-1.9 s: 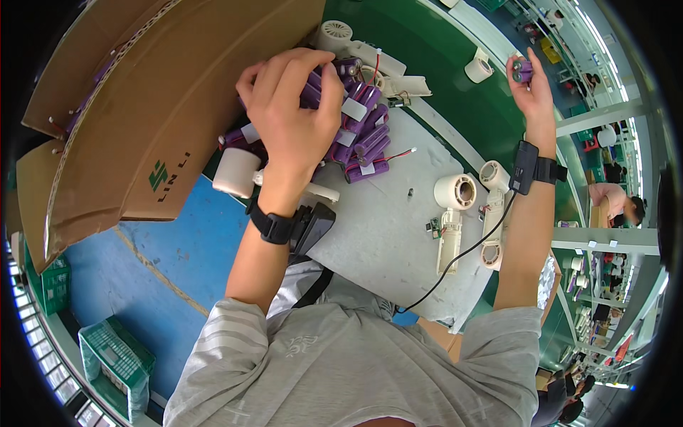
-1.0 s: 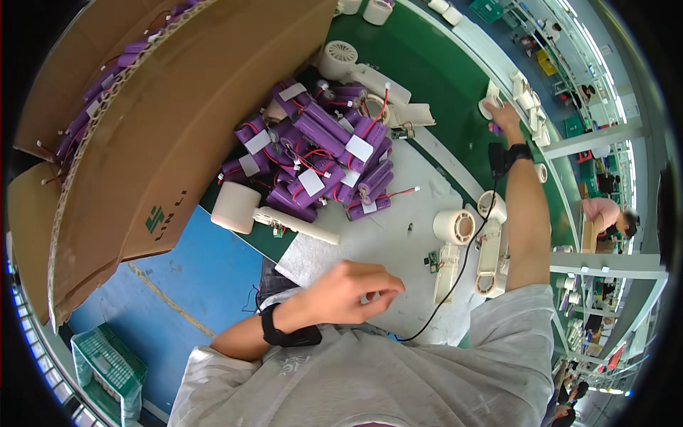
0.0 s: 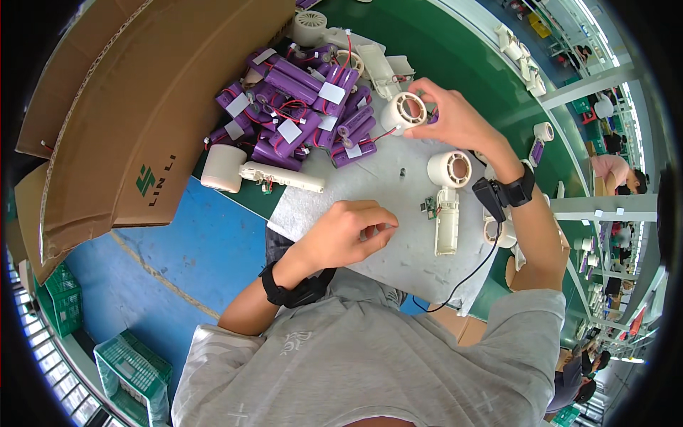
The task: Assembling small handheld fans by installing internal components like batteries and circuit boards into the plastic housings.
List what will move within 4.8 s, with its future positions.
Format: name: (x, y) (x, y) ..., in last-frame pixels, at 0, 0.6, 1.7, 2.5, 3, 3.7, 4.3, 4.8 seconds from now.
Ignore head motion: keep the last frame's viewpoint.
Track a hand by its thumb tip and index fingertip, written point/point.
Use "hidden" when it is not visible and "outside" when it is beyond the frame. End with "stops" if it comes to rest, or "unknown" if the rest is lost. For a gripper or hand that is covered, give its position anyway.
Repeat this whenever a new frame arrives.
purple twin-cell battery pack: (432, 116) (462, 243) (457, 217) (464, 228) (447, 228) (440, 233) (443, 239) (452, 227)
white handheld fan housing: (448, 196) (444, 196) (437, 192) stops
small green circuit board: (428, 207) (429, 204) (424, 192) (419, 196) (420, 198) (424, 202) hidden hidden
left hand: (386, 233)/(392, 227) (410, 227)/(425, 194) (415, 196)/(430, 191) (414, 207)/(431, 198) (413, 202)/(427, 198) (420, 216)/(428, 207) (418, 219)/(420, 213) (416, 215)/(425, 209)
right hand: (412, 129)/(408, 87) (440, 235)/(445, 216) (457, 206)/(460, 194) (441, 212)/(443, 208) (425, 216)/(428, 211) (422, 222)/(429, 219) (422, 227)/(427, 221) (427, 220)/(428, 213)

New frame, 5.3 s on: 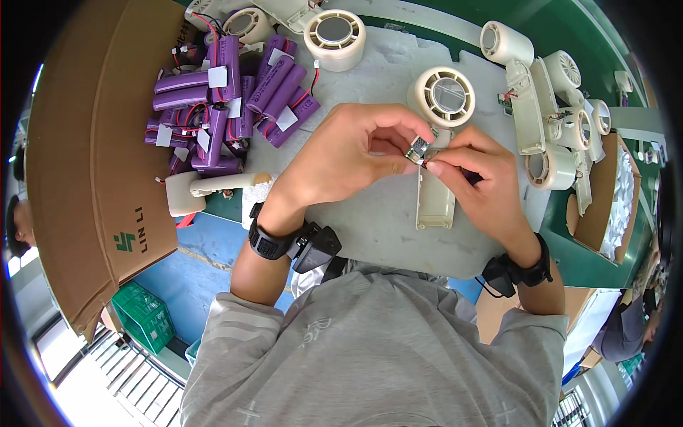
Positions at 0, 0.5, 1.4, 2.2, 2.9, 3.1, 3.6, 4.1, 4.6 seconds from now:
purple twin-cell battery pack: (472, 176) (474, 176) (480, 168) (488, 177) (486, 178) (487, 179) (486, 179) (490, 170) (482, 169)
small green circuit board: (418, 149) (422, 143) (441, 137) (438, 153) (439, 152) (439, 151) (439, 151) (443, 147) (444, 154)
left hand: (411, 167)/(428, 139) (417, 162)/(427, 135) (416, 151)/(431, 126) (411, 163)/(433, 139) (421, 156)/(437, 137) (421, 155)/(437, 135) (417, 158)/(434, 135) (413, 148)/(440, 133) (411, 152)/(449, 142)
right hand: (433, 168)/(434, 160) (434, 161)/(436, 155) (441, 153)/(445, 119) (450, 162)/(450, 143) (452, 156)/(450, 140) (452, 157)/(450, 139) (453, 158)/(451, 140) (451, 150)/(459, 135) (453, 162)/(465, 150)

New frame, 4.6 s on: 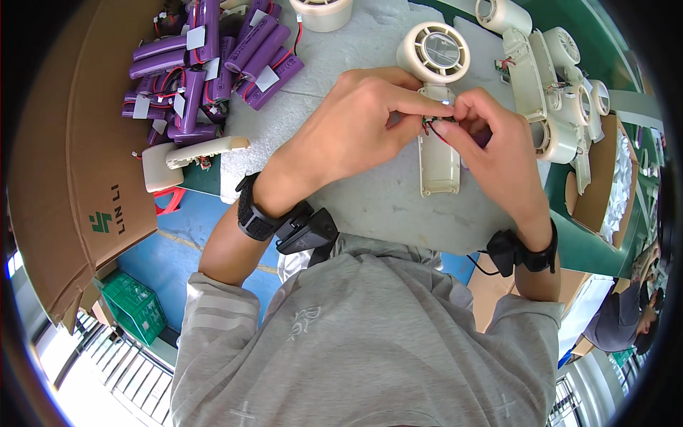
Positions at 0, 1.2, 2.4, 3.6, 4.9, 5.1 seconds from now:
purple twin-cell battery pack: (479, 139) (454, 128) (457, 131) (460, 129) (429, 159) (425, 156)
white handheld fan housing: (437, 99) (415, 89) (419, 87) (418, 88) (421, 96) (421, 94)
small green circuit board: (438, 121) (416, 98) (417, 100) (413, 102) (430, 120) (430, 118)
left hand: (402, 117)/(444, 108) (400, 112)/(426, 93) (402, 115)/(428, 94) (395, 110)/(423, 91) (406, 128)/(427, 105) (409, 128)/(429, 106)
right hand: (448, 131)/(460, 118) (472, 150)/(477, 140) (478, 149)/(482, 148) (457, 138)/(445, 88) (427, 203)/(425, 142) (424, 200)/(424, 139)

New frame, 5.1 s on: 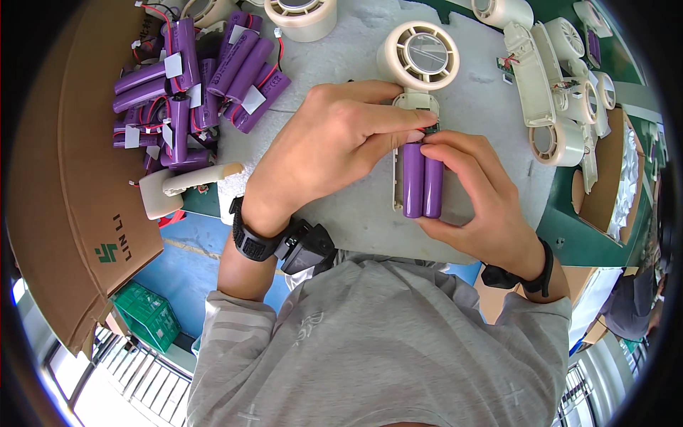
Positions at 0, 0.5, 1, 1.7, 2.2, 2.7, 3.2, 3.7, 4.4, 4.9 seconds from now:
purple twin-cell battery pack: (423, 180) (405, 175) (383, 167) (403, 184) (394, 185) outside stops
white handheld fan housing: (417, 107) (401, 107) (377, 108) (404, 112) (394, 111) outside stops
white handheld fan housing: hidden hidden hidden hidden hidden hidden outside (434, 89) (395, 147) (397, 128)
purple twin-cell battery pack: (259, 101) (259, 101) (259, 101) (259, 101) (259, 101) (259, 101) (259, 101) (259, 101) (266, 98) (469, 91)
left hand: (407, 139)/(427, 115) (413, 139)/(430, 118) (412, 164)/(433, 118) (411, 161)/(431, 115) (410, 161)/(435, 115) (407, 115)/(394, 30) (418, 113)/(428, 77) (425, 85)/(406, 66) (426, 135)/(426, 117) (425, 143)/(423, 124)
right hand: (426, 210)/(423, 152) (428, 214)/(424, 167) (430, 205)/(437, 162) (419, 200)/(422, 131) (420, 207)/(417, 151) (436, 103)/(439, 17) outside (495, 66)/(454, 34) (342, 32)/(334, 25) unknown

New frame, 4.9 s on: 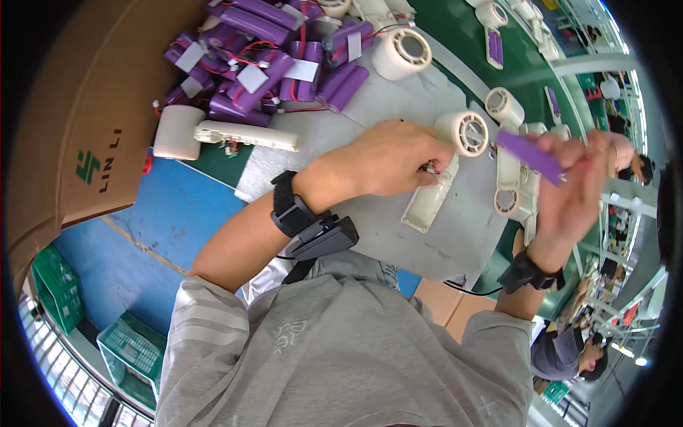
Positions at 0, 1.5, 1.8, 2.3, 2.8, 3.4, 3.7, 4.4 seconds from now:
white handheld fan housing: (447, 163) (460, 167) stops
purple twin-cell battery pack: (530, 156) (449, 210) (459, 210) (463, 204) (463, 205) (458, 205) (466, 201) (466, 197)
small green circuit board: (430, 169) (415, 172) (417, 171) (421, 169) (424, 168) (430, 166) (435, 170) (446, 174)
left hand: (429, 184)/(431, 170) (405, 188)/(425, 180) (434, 190)/(425, 182) (433, 178)/(428, 178) (426, 185)/(437, 174) (415, 184)/(435, 162) (417, 180)/(442, 162) (418, 175)/(438, 165)
right hand: (591, 151)/(575, 130) (427, 190)/(440, 189) (435, 190)/(438, 180) (436, 187)/(437, 174) (435, 191)/(434, 182) (433, 190)/(435, 188) (438, 188)/(446, 176) (435, 182)/(455, 160)

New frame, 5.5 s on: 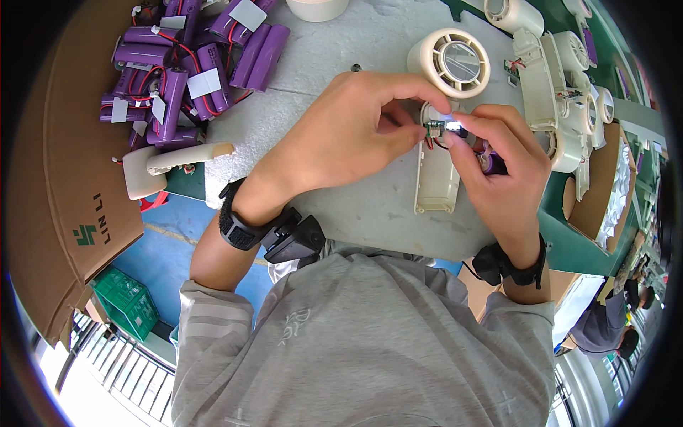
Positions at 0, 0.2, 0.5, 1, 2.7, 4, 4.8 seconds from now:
white handheld fan housing: (443, 112) (443, 112) (441, 113) (442, 112) (423, 98) stops
purple twin-cell battery pack: (490, 159) (487, 161) (484, 166) (477, 161) (456, 139) (453, 199) (426, 171)
small green circuit board: (445, 128) (444, 127) (441, 128) (445, 131) (417, 112) (417, 109) (431, 112)
left hand: (406, 134)/(435, 112) (408, 133)/(436, 111) (408, 126)/(437, 108) (413, 131)/(455, 117) (397, 122)/(425, 100) (395, 125)/(426, 97) (416, 123)/(433, 99)
right hand: (452, 139)/(460, 116) (455, 136)/(459, 116) (450, 139)/(453, 115) (441, 171)/(454, 124) (467, 156)/(475, 156) (460, 224)/(432, 130) (427, 202)/(431, 134)

